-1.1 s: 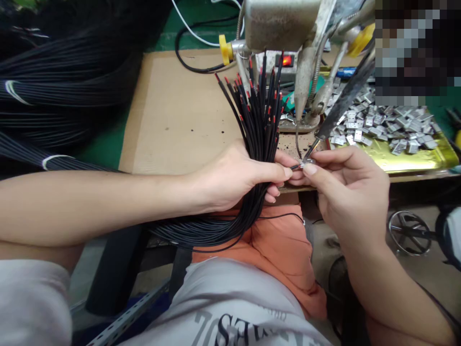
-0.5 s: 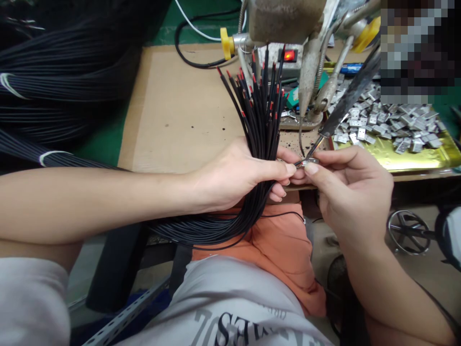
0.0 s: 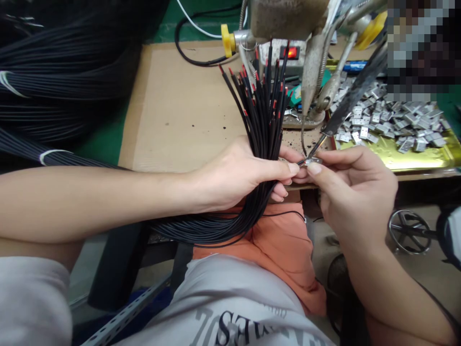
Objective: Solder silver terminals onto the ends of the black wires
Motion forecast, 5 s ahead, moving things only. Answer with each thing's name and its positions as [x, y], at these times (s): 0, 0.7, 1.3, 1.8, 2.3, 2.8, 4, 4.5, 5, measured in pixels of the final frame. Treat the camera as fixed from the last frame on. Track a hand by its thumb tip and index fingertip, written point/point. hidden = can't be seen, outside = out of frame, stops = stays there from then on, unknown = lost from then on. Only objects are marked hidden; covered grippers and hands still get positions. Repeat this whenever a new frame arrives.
bundle of black wires: [266, 147] [266, 151] [268, 169] [270, 174] [275, 180] [275, 179] [271, 179] [271, 180] [265, 154]
silver terminal: [312, 162] [310, 166] [333, 204] hidden hidden hidden hidden hidden hidden
silver terminal: hidden hidden hidden hidden [339, 143] [368, 160] [315, 196] [309, 193] [320, 158]
left hand: [301, 171]/[303, 163] [302, 176]/[306, 170] [308, 190]/[305, 187] [310, 192]/[303, 191] [311, 209]/[306, 198] [316, 205]/[305, 196] [306, 201]/[300, 208] [312, 209]/[296, 213] [298, 182]/[298, 166]
right hand: [304, 165]/[320, 158] [303, 167]/[318, 163] [340, 176]/[340, 192] [448, 81]/outside [342, 147]/[338, 144] [364, 166]/[383, 166] [307, 203]/[320, 207] [300, 198]/[310, 209] [314, 155]/[332, 149]

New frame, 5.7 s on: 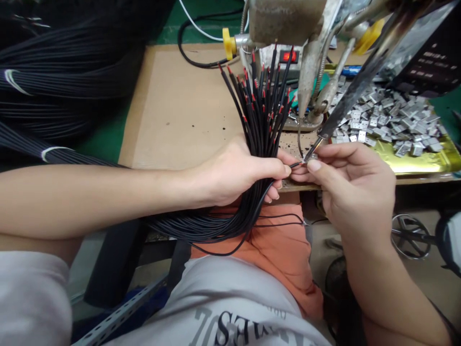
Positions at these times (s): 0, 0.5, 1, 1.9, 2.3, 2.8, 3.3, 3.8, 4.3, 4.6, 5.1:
bundle of black wires: [263, 146] [264, 143] [265, 143] [265, 144] [266, 146] [265, 149] [266, 149] [267, 149] [266, 150] [268, 175] [274, 189]
silver terminal: [310, 160] [312, 157] [312, 157] [310, 158] [309, 160] [308, 163] [309, 163] [309, 164] [307, 165] [306, 184] hidden
left hand: [288, 172]/[296, 165] [292, 169]/[296, 160] [291, 170]/[295, 161] [290, 170]/[295, 163] [289, 174]/[296, 166] [292, 178]/[297, 166] [293, 176]/[298, 165] [294, 178]/[299, 165] [293, 179]/[297, 168] [302, 195]/[303, 191] [308, 209]/[305, 203]
right hand: [305, 161]/[317, 155] [305, 158]/[317, 152] [305, 158]/[317, 153] [303, 159]/[316, 155] [303, 162]/[317, 156] [302, 164]/[318, 159] [302, 164]/[318, 161] [302, 165]/[318, 160] [302, 164]/[315, 162] [305, 183]/[319, 181] [292, 187]/[294, 193]

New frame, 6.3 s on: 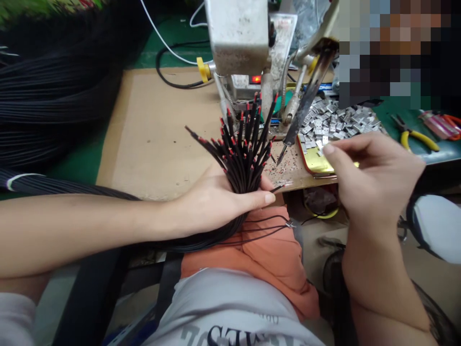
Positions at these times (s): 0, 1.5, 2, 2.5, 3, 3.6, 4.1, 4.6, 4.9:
bundle of black wires: [246, 181] [241, 161] stops
silver terminal: [325, 144] [283, 164] [283, 164] [283, 164] [280, 166] stops
left hand: [277, 198]/[269, 193] [272, 177]/[274, 170] [272, 177]/[272, 168] [272, 176]/[272, 167] [269, 179]/[272, 171] stops
right hand: [326, 149]/[326, 151] [276, 166]/[289, 159] [276, 164]/[288, 159] [276, 164]/[289, 159] [275, 167]/[287, 164] stops

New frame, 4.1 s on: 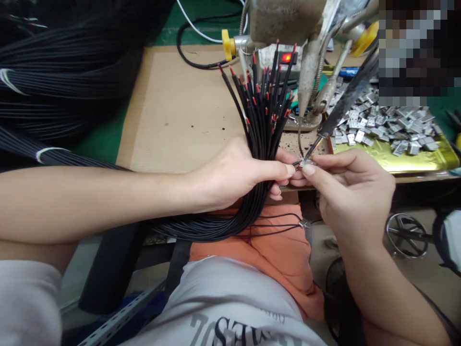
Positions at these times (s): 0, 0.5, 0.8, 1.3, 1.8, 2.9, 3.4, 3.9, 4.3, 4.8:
bundle of black wires: [263, 149] [264, 149] [263, 149] [268, 168] [274, 187] [265, 180] [264, 171] [261, 156] [262, 150] [264, 147]
silver terminal: [307, 163] [308, 163] [306, 164] [311, 175] hidden hidden hidden hidden hidden hidden
silver terminal: hidden hidden hidden hidden hidden hidden [365, 141] [400, 140] [314, 159] [311, 157]
left hand: [296, 174]/[301, 165] [300, 175]/[300, 164] [297, 176]/[299, 167] [303, 196]/[303, 181] [299, 215]/[302, 209] [303, 208]/[294, 202] [297, 195]/[300, 185] [287, 180]/[293, 171] [289, 172]/[298, 165] [291, 167]/[299, 161]
right hand: [300, 165]/[315, 162] [300, 163]/[318, 159] [298, 163]/[316, 162] [297, 177]/[317, 172] [291, 194]/[296, 191] [290, 196]/[305, 194] [366, 146]/[368, 130] [369, 142]/[374, 126] [308, 161]/[323, 155] [305, 158]/[319, 155]

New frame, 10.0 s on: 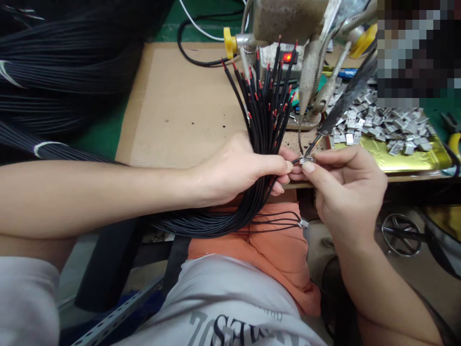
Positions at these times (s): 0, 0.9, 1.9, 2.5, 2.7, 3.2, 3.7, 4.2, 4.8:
bundle of black wires: [266, 143] [266, 144] [276, 180] [272, 179] [271, 174] [267, 176] [267, 171] [264, 158] [265, 145]
silver terminal: hidden hidden hidden hidden hidden hidden [362, 135] [394, 131] [315, 157]
left hand: [291, 168]/[299, 160] [290, 169]/[298, 162] [316, 203]/[303, 202] [320, 204]/[302, 196] [314, 200]/[298, 191] [309, 199]/[299, 188] [308, 194]/[301, 180] [296, 176]/[297, 173] [295, 165]/[299, 161]
right hand: [301, 160]/[319, 160] [300, 163]/[318, 161] [324, 181]/[329, 170] [300, 187]/[306, 186] [301, 180]/[298, 179] [303, 192]/[318, 194] [357, 143]/[359, 127] [379, 136]/[390, 119] [304, 158]/[319, 149]

